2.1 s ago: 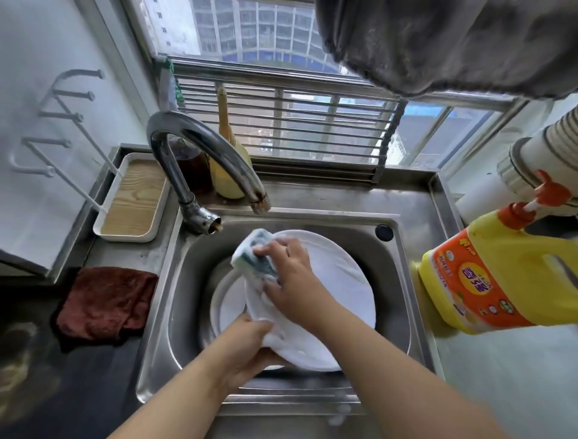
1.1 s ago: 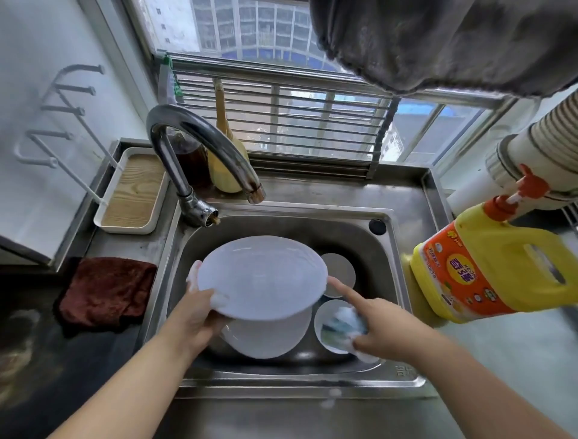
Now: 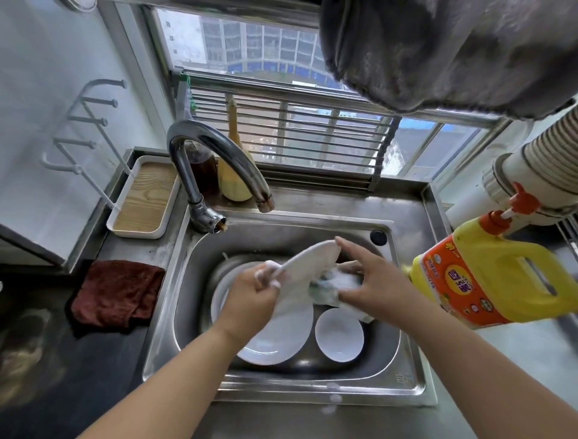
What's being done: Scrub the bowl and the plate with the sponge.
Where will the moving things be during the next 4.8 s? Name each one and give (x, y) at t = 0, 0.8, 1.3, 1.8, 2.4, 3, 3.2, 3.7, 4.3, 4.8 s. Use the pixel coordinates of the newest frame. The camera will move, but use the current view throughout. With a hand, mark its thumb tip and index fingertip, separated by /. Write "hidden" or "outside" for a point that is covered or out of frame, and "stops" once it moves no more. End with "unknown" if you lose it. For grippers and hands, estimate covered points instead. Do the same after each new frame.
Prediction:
white plate: (303, 274) (299, 292) (290, 283) (298, 298) (287, 288) (292, 301) (289, 307) (279, 296) (289, 291) (295, 292)
green soapy sponge: (332, 289) (321, 225) (346, 274) (287, 236) (271, 243) (335, 253) (283, 244) (304, 236) (342, 280) (321, 235)
left hand: (282, 271)/(288, 283) (286, 259)/(291, 266) (256, 268)/(258, 276) (283, 252)/(293, 260) (265, 250)/(275, 262) (261, 265)/(274, 273) (276, 255)/(285, 267) (261, 254)/(272, 266) (257, 278)/(258, 284) (273, 254)/(287, 259)
right hand: (334, 289)/(331, 235) (314, 232)/(318, 206) (330, 268)/(330, 262) (281, 247)/(281, 214) (265, 262)/(270, 222) (328, 249)/(326, 231) (276, 256)/(279, 216) (298, 234)/(308, 217) (334, 273)/(336, 261) (313, 228)/(319, 208)

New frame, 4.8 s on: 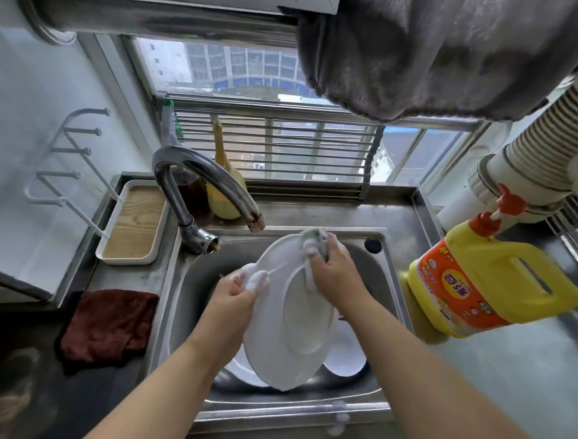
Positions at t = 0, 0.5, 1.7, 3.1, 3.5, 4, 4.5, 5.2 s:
white plate: (293, 310) (278, 304) (294, 319) (284, 311) (272, 302) (283, 271) (293, 311) (280, 305)
green soapy sponge: (314, 249) (268, 255) (311, 242) (301, 243) (269, 246) (330, 295) (277, 256) (298, 240)
left hand: (267, 273)/(282, 278) (260, 273)/(274, 271) (271, 277)/(282, 282) (262, 270)/(279, 284) (255, 265)/(267, 276) (253, 276)/(265, 272) (269, 263)/(285, 271) (250, 270)/(265, 275)
right hand: (306, 242)/(311, 221) (264, 264)/(264, 233) (303, 239)/(313, 215) (294, 237)/(302, 218) (263, 245)/(270, 217) (326, 275)/(321, 274) (268, 264)/(273, 225) (290, 240)/(298, 224)

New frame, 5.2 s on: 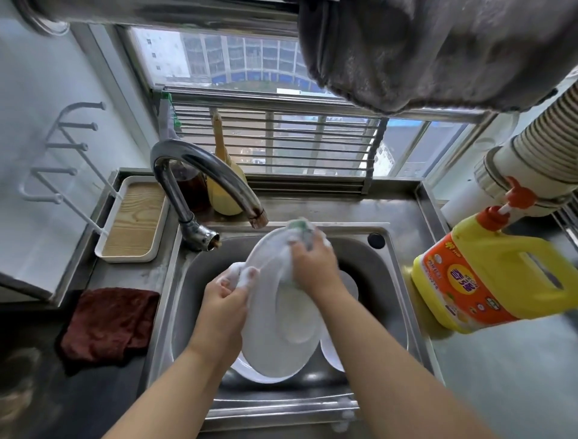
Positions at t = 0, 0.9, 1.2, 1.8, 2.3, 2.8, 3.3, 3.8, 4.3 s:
white plate: (284, 302) (279, 289) (270, 289) (276, 300) (285, 277) (262, 289) (252, 311) (244, 318) (251, 324)
white plate: (250, 372) (250, 372) (250, 372) (250, 372) (250, 372) (250, 372) (250, 372) (250, 372) (287, 294)
green soapy sponge: (301, 235) (275, 277) (325, 286) (348, 328) (348, 304) (353, 315) (341, 306) (346, 305) (346, 305)
left hand: (253, 267)/(268, 272) (232, 269)/(246, 268) (231, 273)/(238, 269) (268, 337)/(280, 343) (265, 308)/(236, 276) (239, 320)/(239, 295) (226, 337)/(229, 316) (212, 342)/(215, 332) (205, 345)/(208, 329)
right hand: (292, 236)/(301, 219) (271, 291)/(272, 240) (313, 280)/(324, 261) (323, 305)/(327, 309) (329, 297)/(328, 282) (337, 297)/(346, 295) (328, 307)/(351, 285) (318, 316)/(314, 320) (313, 307)/(313, 308)

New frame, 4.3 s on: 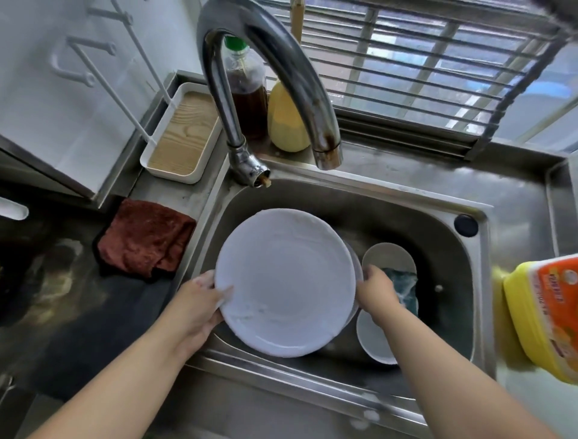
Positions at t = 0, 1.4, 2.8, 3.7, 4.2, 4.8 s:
white plate: (285, 281) (292, 277) (287, 338) stops
white plate: (356, 285) (362, 303) (316, 301) (335, 330) hidden hidden
green soapy sponge: (402, 290) hidden (307, 286) (350, 302) (380, 292) (371, 299)
left hand: (233, 287)/(239, 272) (270, 278)/(258, 274) (284, 296)/(281, 246) (276, 265)/(286, 224) (289, 292)/(307, 255) (299, 309)/(318, 266)
right hand: (358, 280)/(357, 282) (427, 306)/(426, 310) (302, 300)/(306, 252) (342, 341)/(341, 290) (389, 316)/(385, 278) (381, 325)/(374, 285)

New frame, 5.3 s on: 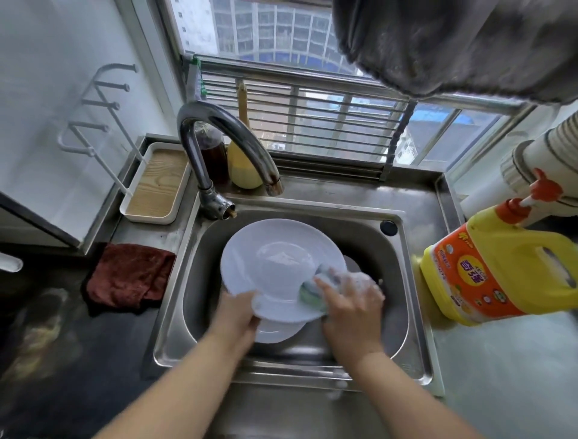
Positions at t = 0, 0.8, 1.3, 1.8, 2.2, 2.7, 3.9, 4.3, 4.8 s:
white plate: (284, 270) (293, 279) (287, 276) (299, 282) (293, 286) (294, 280) (288, 275) (287, 269) (289, 277)
green soapy sponge: (322, 289) (315, 302) (318, 297) (328, 298) (339, 296) (303, 304) (323, 294) (291, 297) (327, 294)
left hand: (274, 306)/(277, 278) (270, 318)/(283, 299) (269, 302)/(280, 280) (281, 311)/(290, 293) (263, 298)/(275, 287) (285, 307)/(290, 288) (266, 301)/(273, 287) (284, 300)/(287, 280) (265, 297)/(277, 279)
right hand: (329, 306)/(317, 280) (332, 319)/(314, 287) (329, 320)/(318, 288) (340, 315)/(327, 286) (351, 317)/(340, 285) (314, 326)/(307, 298) (334, 316)/(323, 283) (307, 324)/(296, 289) (342, 306)/(328, 283)

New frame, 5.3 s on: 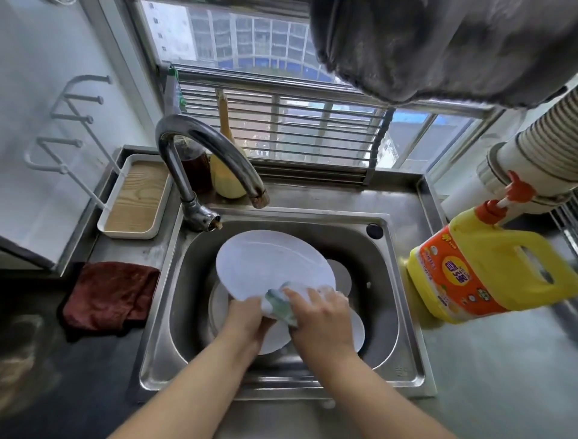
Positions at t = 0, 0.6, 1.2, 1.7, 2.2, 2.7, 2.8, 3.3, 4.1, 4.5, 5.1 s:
white plate: (275, 273) (276, 283) (272, 278) (261, 272) (292, 285) (302, 261) (307, 261) (270, 260) (276, 279) (269, 275) (277, 269)
green soapy sponge: (284, 304) (294, 309) (267, 301) (301, 299) (321, 307) (339, 301) (342, 300) (358, 294) (288, 209) (286, 215) (332, 254)
left hand: (275, 303)/(270, 278) (267, 314)/(276, 300) (257, 323)/(270, 293) (244, 317)/(255, 286) (241, 293)/(290, 271) (250, 292)/(240, 267) (252, 298)/(251, 283) (237, 273)/(249, 268) (262, 262)/(266, 261) (257, 257)/(264, 258) (250, 277)/(251, 266)
right hand: (302, 333)/(291, 298) (310, 342)/(296, 306) (275, 312)/(258, 282) (308, 312)/(294, 284) (313, 295)/(314, 258) (318, 273)/(321, 242) (319, 279)/(325, 245) (359, 299)/(358, 265) (277, 214)/(284, 188) (271, 215)/(277, 196) (327, 238)/(326, 232)

